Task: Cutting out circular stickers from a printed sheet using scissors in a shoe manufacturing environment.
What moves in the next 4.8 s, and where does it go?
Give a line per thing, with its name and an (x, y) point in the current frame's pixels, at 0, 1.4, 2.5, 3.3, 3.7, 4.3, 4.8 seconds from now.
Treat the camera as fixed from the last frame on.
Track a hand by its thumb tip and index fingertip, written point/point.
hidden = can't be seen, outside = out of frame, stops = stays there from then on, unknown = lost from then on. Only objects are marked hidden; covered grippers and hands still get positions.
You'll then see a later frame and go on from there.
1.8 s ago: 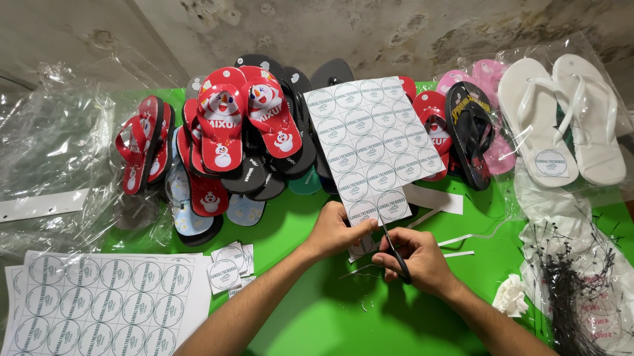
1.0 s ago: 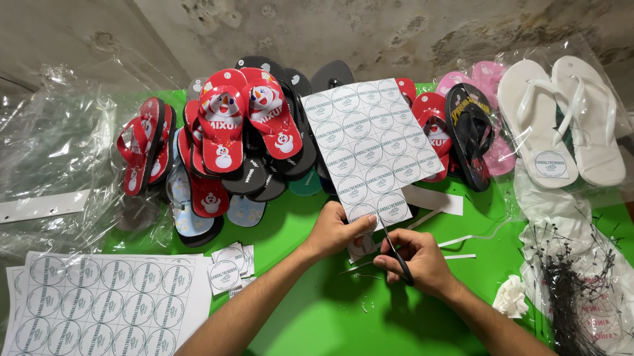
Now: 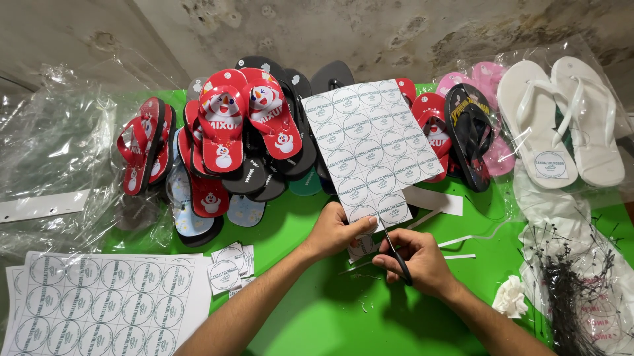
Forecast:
left hand: (374, 221)/(365, 231) (376, 225)/(371, 230) (375, 224)/(373, 224) stops
right hand: (374, 262)/(383, 255) (377, 261)/(381, 234) (376, 260)/(379, 229) (375, 262)/(381, 235) stops

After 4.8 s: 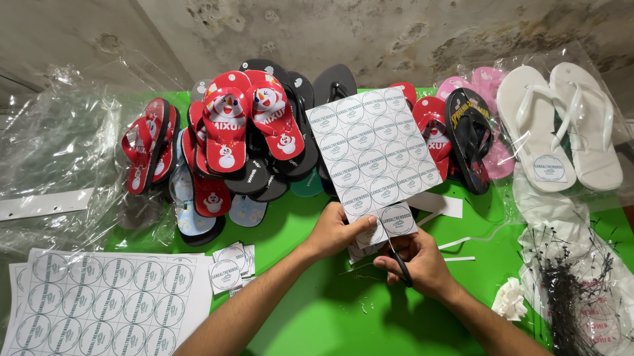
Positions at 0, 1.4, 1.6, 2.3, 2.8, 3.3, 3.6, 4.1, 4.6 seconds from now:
printed sticker sheet: (373, 156) (374, 158) (374, 158) (374, 157) (373, 159) (373, 159) (372, 159) (374, 153) (363, 146)
black-handled scissors: (393, 252) (394, 253) (394, 252) (394, 253) (395, 253) (394, 253) (394, 253) (396, 251) (391, 266)
square-cut sticker with round logo: hidden hidden hidden hidden (400, 226) (399, 227) (398, 229) (394, 231) (383, 228)
left hand: (373, 219)/(373, 222) (373, 220)/(370, 226) (373, 220)/(372, 222) (370, 217)/(366, 225) (372, 220)/(371, 222) (373, 220)/(374, 218) (372, 220)/(370, 223) (367, 213)/(368, 217) (361, 208)/(359, 217)
right hand: (376, 263)/(382, 236) (376, 263)/(382, 238) (377, 264)/(384, 238) (377, 265)/(382, 237) (377, 265)/(385, 239) (377, 263)/(384, 239) (377, 263)/(383, 235) (378, 262)/(385, 238) (375, 282)/(369, 240)

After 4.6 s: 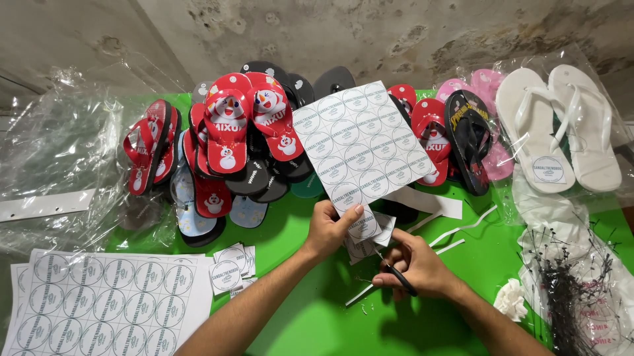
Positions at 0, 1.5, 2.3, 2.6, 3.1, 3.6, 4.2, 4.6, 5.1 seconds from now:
printed sticker sheet: (363, 147) (337, 151) (341, 173) (330, 167) (325, 170) (324, 175) (319, 179) stops
black-handled scissors: (390, 267) (407, 242) (422, 227) (425, 226) (424, 225) (425, 224) (423, 227) (398, 260) (397, 255)
left hand: (361, 208)/(359, 217) (354, 207)/(350, 230) (357, 209)/(343, 190) (335, 205)/(329, 193) (371, 219)/(363, 206) (364, 216)/(378, 226) (371, 221)/(376, 234) (371, 215)/(375, 238) (376, 219)/(386, 235)
right hand: (374, 282)/(369, 241) (387, 246)/(391, 237) (401, 227)/(409, 214) (404, 223)/(413, 210) (403, 225)/(414, 208) (406, 224)/(415, 208) (402, 226)/(411, 209) (381, 274)/(381, 250) (377, 260)/(380, 241)

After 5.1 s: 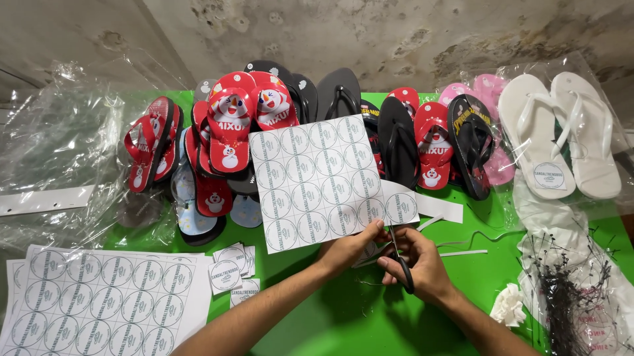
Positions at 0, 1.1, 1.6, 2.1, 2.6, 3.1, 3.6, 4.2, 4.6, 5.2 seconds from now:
left hand: (379, 221)/(388, 237) (386, 224)/(396, 234) (381, 222)/(387, 212) (382, 222)/(389, 220) (382, 222)/(382, 235) (376, 221)/(380, 238) (379, 223)/(380, 240) (379, 224)/(383, 237) (379, 223)/(383, 233) (382, 226)/(385, 239)

